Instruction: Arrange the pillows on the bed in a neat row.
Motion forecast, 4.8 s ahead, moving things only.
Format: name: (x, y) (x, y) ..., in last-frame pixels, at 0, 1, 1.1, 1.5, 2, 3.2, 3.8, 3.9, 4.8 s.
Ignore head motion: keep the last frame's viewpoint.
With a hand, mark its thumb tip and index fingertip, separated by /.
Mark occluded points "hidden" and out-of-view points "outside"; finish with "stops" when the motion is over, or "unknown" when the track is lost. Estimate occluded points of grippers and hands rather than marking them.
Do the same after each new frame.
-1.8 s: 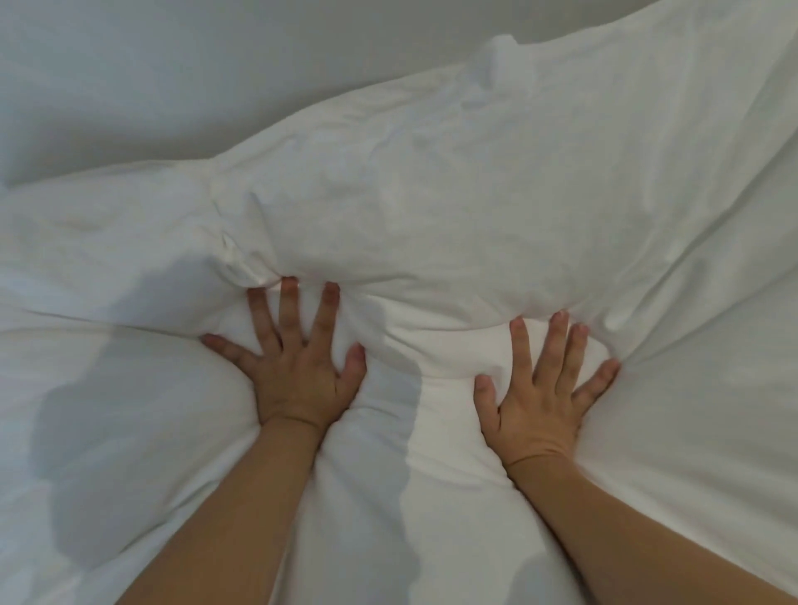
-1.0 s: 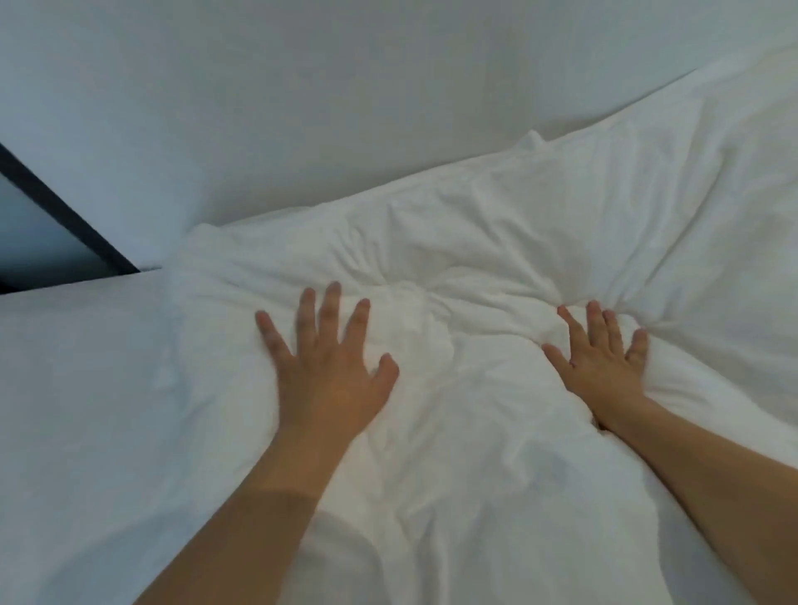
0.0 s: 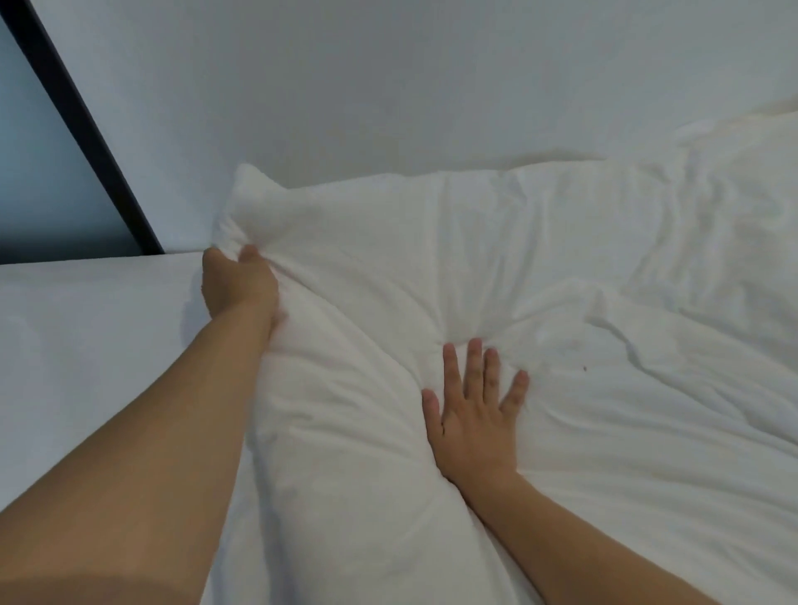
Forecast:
white duvet: (586, 362) (638, 444) (651, 460) (679, 447) (730, 530) outside outside outside outside
left hand: (246, 238)/(227, 250) outside outside outside outside unknown
right hand: (431, 391)/(456, 353) outside/(539, 596) outside outside outside unknown

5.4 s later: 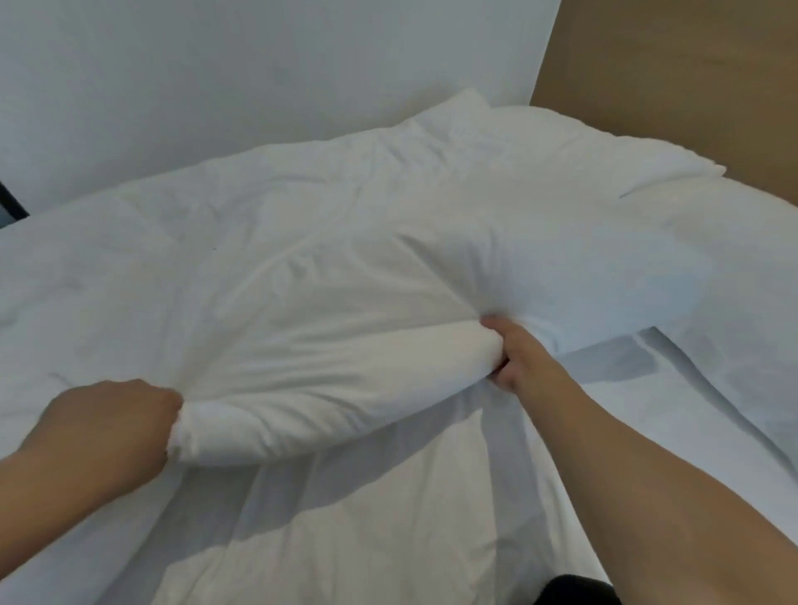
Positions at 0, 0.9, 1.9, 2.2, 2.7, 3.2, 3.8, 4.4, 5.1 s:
white duvet: (337, 287) (360, 332) (281, 352) (278, 363) (293, 360) (284, 350) (237, 312) (257, 294) (226, 334)
left hand: (162, 439)/(161, 418) (412, 528)/(380, 424) (275, 474)/(275, 420) (504, 481)/(485, 475) (418, 506)/(434, 443) (455, 524)/(396, 425) (411, 352)/(403, 254) (205, 355)/(197, 352) (411, 385)/(416, 269)
right hand: (475, 315)/(474, 328) (532, 358)/(528, 370) (464, 367)/(452, 325) (488, 347)/(483, 354) (495, 374)/(499, 299) (497, 358)/(462, 302) (442, 287)/(444, 278) (450, 326)/(426, 236) (453, 324)/(440, 310)

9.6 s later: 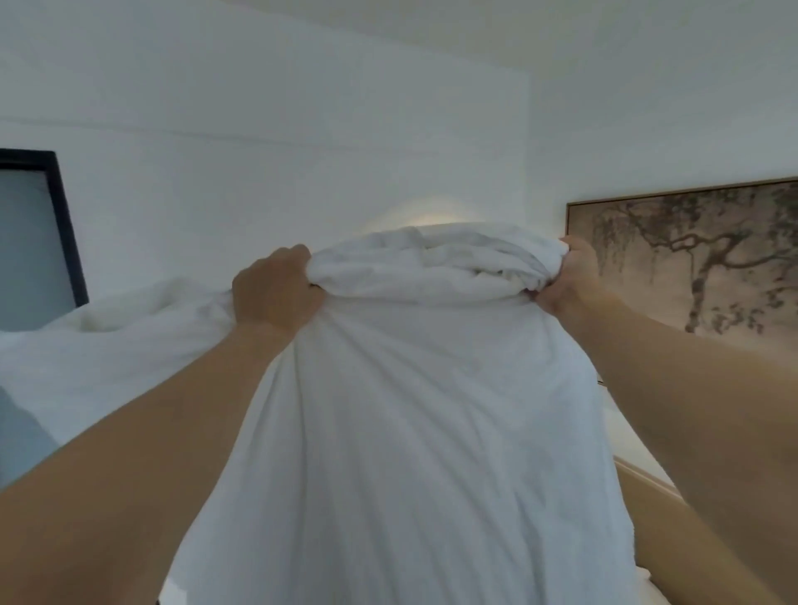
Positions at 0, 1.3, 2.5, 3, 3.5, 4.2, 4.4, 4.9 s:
white duvet: (411, 449) outside outside outside stops
left hand: (309, 284)/(300, 273) outside outside outside outside outside outside outside
right hand: (548, 244)/(531, 246) outside outside outside outside outside outside outside

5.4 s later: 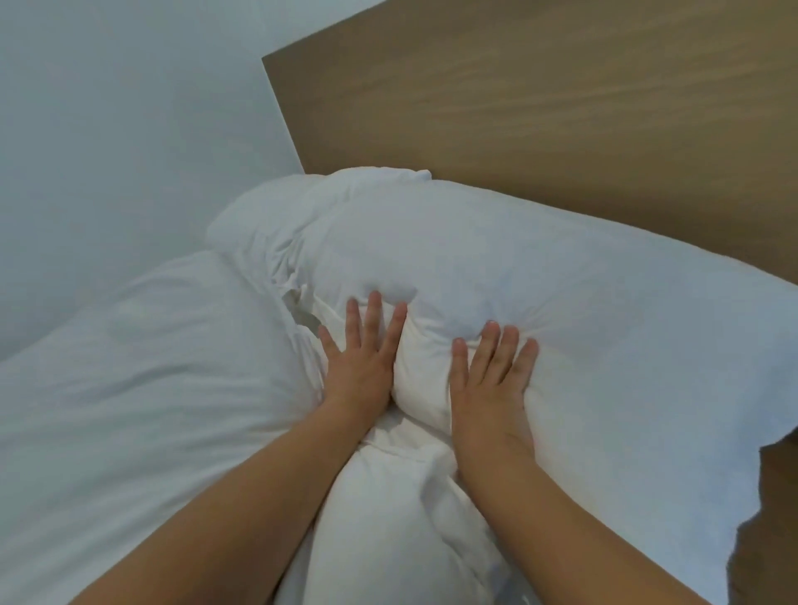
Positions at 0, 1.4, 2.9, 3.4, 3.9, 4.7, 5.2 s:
white pillow: (549, 324) outside outside outside outside stops

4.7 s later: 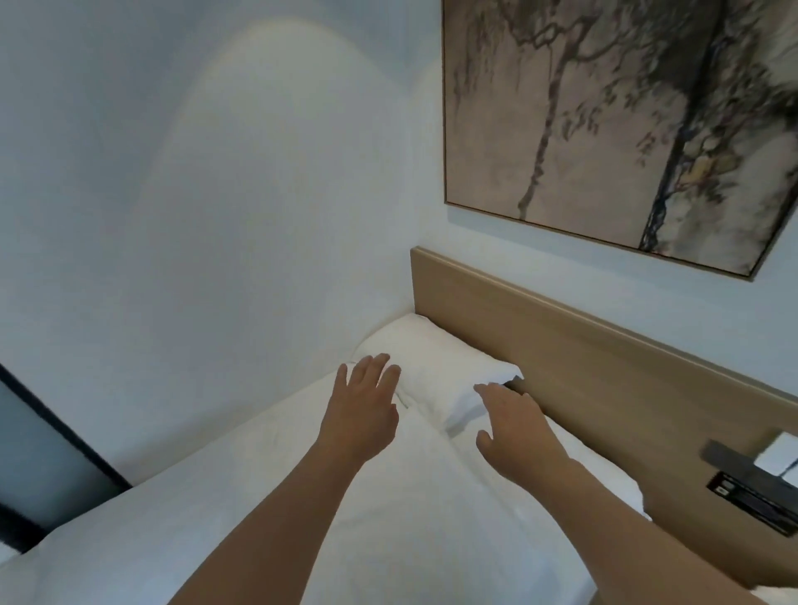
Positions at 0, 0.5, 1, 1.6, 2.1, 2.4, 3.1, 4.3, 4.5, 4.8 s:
white pillow: (430, 362) (430, 362) (430, 362) (430, 362) (432, 366) (439, 370) (533, 355) (230, 496) (131, 567) outside
left hand: (385, 419)/(389, 380) (510, 329)/(509, 296) (486, 336)/(480, 317) (470, 412)/(462, 383) (452, 412)/(446, 394) (458, 408)/(458, 407) (492, 301)/(486, 297) (70, 426)/(61, 427) outside outside
right hand: (481, 421)/(474, 379) (593, 339)/(570, 315) (552, 320)/(533, 302) (490, 396)/(477, 369) (480, 397)/(473, 382) (483, 393)/(477, 389) (539, 276)/(536, 277) (196, 410)/(212, 402) (53, 492)/(74, 489) outside

